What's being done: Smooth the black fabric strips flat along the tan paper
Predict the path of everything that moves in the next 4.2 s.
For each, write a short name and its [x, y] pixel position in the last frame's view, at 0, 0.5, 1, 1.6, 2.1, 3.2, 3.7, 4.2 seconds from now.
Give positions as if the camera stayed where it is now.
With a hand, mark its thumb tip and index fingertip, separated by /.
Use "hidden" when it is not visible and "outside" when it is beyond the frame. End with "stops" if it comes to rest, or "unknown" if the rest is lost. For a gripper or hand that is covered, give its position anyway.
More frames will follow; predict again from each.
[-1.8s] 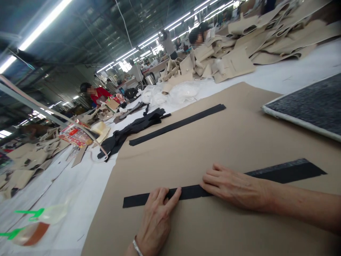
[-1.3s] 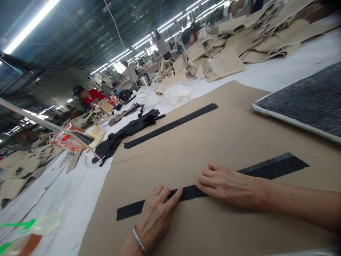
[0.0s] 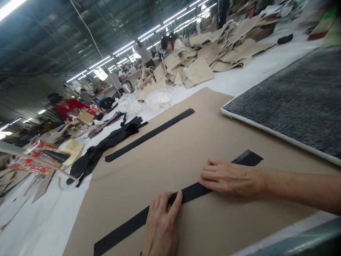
black fabric strip: [184, 195] [176, 199] [175, 202] [182, 200] [186, 200] [195, 190] [180, 201] [149, 146]
left hand: [164, 213]/[180, 192] [193, 200]/[202, 183] [194, 196]/[210, 177] [203, 193]/[217, 175] [204, 193]/[219, 175] [137, 234]/[132, 214] [112, 231]/[109, 231] [107, 165]/[107, 164]
right hand: [209, 184]/[207, 186] [215, 182]/[214, 184] [233, 175]/[232, 178] [256, 169]/[252, 173] [278, 162]/[264, 164] unknown

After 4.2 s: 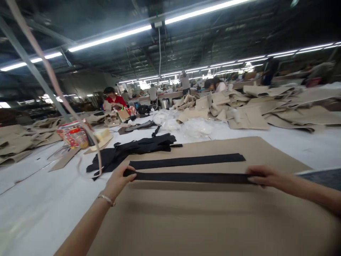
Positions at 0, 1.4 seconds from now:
black fabric strip: [191, 178] [271, 183]
left hand: [137, 174]/[135, 172] outside

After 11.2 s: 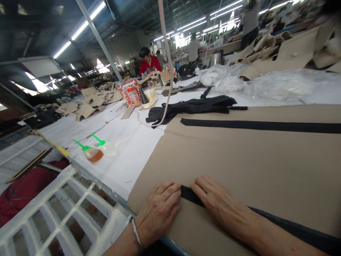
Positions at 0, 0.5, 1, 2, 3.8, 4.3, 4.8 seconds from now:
black fabric strip: [274, 222] [287, 226] [299, 232] outside outside outside outside
left hand: [176, 204]/[184, 194] [181, 202]/[190, 189] [188, 209]/[198, 191] [236, 225]/[255, 214] [283, 242]/[323, 240] outside outside
right hand: [200, 196]/[192, 194] [207, 202]/[202, 203] [226, 208]/[220, 211] [267, 225]/[267, 233] unknown

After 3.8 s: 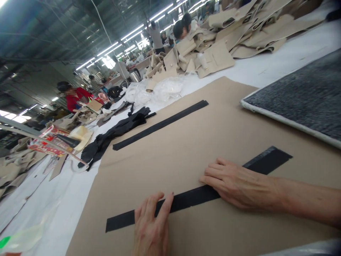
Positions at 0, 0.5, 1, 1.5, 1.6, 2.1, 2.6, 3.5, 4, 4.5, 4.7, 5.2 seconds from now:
black fabric strip: [200, 195] [208, 205] [210, 201] [212, 202] [211, 200] [208, 201] [206, 199] [207, 197] [201, 197] stops
left hand: [158, 214]/[173, 195] [195, 223]/[203, 206] [205, 226]/[206, 207] [206, 227]/[207, 206] [206, 226]/[207, 206] [207, 225]/[206, 205] [165, 205]/[178, 194] [162, 208]/[176, 192] [164, 205]/[185, 191] [173, 204]/[189, 194] [174, 202]/[194, 190] [181, 202]/[198, 195]

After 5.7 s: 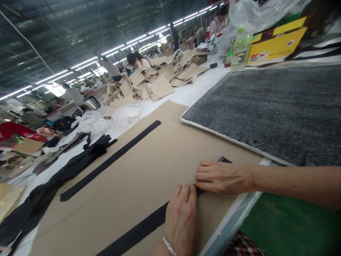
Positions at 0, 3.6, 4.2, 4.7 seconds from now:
black fabric strip: [159, 217] [121, 163] [113, 156] [132, 141]
left hand: [189, 202]/[198, 191] [60, 204]/[64, 207] [78, 184]/[72, 181] unknown
right hand: [204, 188]/[206, 189] [152, 131]/[161, 133] [149, 126]/[148, 127] [220, 141]/[214, 142]

